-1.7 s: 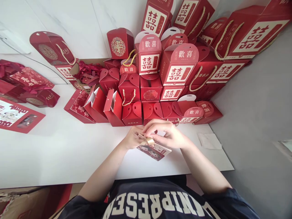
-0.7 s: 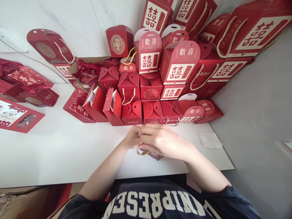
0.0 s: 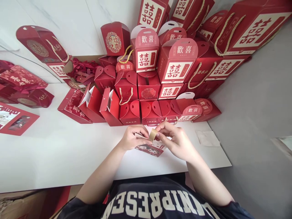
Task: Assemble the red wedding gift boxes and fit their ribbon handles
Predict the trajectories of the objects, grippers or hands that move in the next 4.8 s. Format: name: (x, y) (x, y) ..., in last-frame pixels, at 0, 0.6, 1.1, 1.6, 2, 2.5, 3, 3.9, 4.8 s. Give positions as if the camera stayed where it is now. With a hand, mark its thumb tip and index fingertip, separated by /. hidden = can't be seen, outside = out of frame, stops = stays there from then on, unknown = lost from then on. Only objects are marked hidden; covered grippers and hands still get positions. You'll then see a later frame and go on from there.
left hand: (152, 144)/(148, 140) (150, 144)/(145, 140) (150, 146)/(145, 142) (150, 134)/(142, 120) (145, 139)/(147, 135) (149, 136)/(151, 135) (147, 135)/(151, 134) (148, 135)/(150, 136) (148, 135)/(152, 134)
right hand: (157, 133)/(158, 135) (154, 133)/(154, 135) (151, 141)/(151, 140) (155, 135)/(155, 136) (151, 138)/(149, 138) (151, 135)/(148, 136) (151, 139)/(155, 132) (153, 137)/(154, 134) (154, 135)/(154, 135)

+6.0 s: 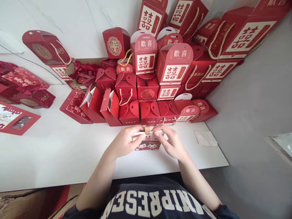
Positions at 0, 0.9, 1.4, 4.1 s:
cartoon couple gift box with gold strap: (148, 142) (148, 141) (148, 144) outside
red floral gift box: (75, 106) (75, 106) (75, 106) (86, 134)
left hand: (145, 135)/(150, 132) (146, 132)/(146, 138) (148, 134)/(149, 134) (69, 132)/(68, 125)
right hand: (156, 133)/(153, 134) (154, 135)/(152, 135) (153, 134)/(152, 135) (153, 137)/(154, 140)

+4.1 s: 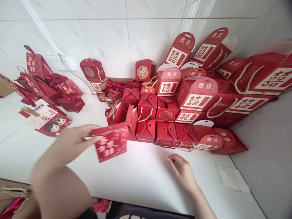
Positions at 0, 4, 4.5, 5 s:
red floral gift box: (111, 143) (155, 153) stops
right hand: (169, 159)/(170, 164) (169, 158)/(165, 155) stops

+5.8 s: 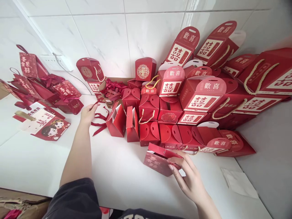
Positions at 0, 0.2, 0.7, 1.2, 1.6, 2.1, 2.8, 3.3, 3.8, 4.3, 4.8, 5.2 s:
red floral gift box: (160, 161) (160, 160) (159, 159) (160, 158) (160, 158) (161, 159) (160, 159) (161, 159) (160, 159) (161, 159) (161, 161) (174, 174)
red handle strap with gold stud: hidden hidden hidden hidden hidden hidden (112, 95) (104, 101) (106, 103) (103, 94) (101, 99) (151, 145)
right hand: (173, 166)/(169, 161) (173, 166)/(169, 161) (172, 165)/(168, 161) (172, 165)/(168, 161) (172, 165)/(168, 161) (173, 166)/(168, 162) (172, 166)/(168, 161) (172, 166)/(168, 161) (172, 166)/(168, 162) (172, 166)/(168, 161) (178, 168)/(175, 158) (196, 165)/(191, 157)

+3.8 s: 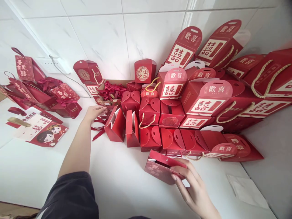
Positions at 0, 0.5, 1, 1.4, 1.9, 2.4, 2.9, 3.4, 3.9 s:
red floral gift box: (163, 168) (163, 168) (164, 171) (182, 194) stops
red handle strap with gold stud: (105, 107) (101, 97) (98, 105) (154, 158) (185, 175) (180, 172) outside (196, 174) (199, 170)
left hand: (108, 109)/(107, 108) (95, 99)/(93, 100) (90, 103)/(88, 99) (136, 146)/(137, 141) (168, 158)/(176, 161) (165, 160)/(175, 163) (201, 194)/(210, 197) (194, 177)/(200, 172) (188, 173)/(206, 174)
right hand: (176, 176)/(172, 171) (176, 176)/(171, 170) (183, 178)/(179, 167) (205, 181)/(199, 171) (194, 197)/(186, 179) (188, 191)/(184, 182) (209, 206)/outside (200, 188)/(200, 188) (199, 174)/(196, 174)

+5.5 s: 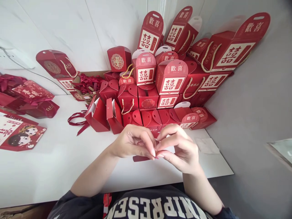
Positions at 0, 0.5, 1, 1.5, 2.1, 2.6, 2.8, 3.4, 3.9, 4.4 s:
red floral gift box: (146, 147) (146, 147) (146, 147) (144, 140) (143, 142) (141, 146) (142, 143) (148, 142) (146, 143) (147, 146)
red handle strap with gold stud: (144, 158) (143, 162) (156, 142) (138, 156) (138, 168) (137, 170) (135, 177) (146, 152) (142, 141) (144, 151)
left hand: (154, 160)/(154, 157) (153, 164)/(152, 160) (153, 144)/(157, 142) (141, 134)/(144, 130) (139, 142)/(144, 136) (136, 134)/(144, 142) (143, 129)/(150, 137) (146, 135)/(156, 127) (146, 133)/(148, 137) (145, 139)/(146, 143)
right hand: (159, 154)/(157, 151) (162, 161)/(161, 154) (160, 146)/(159, 144) (146, 158)/(145, 160) (147, 173)/(143, 175) (154, 172)/(151, 173) (154, 173)/(153, 173) (153, 155)/(149, 156) (152, 144)/(151, 145) (152, 138)/(153, 138)

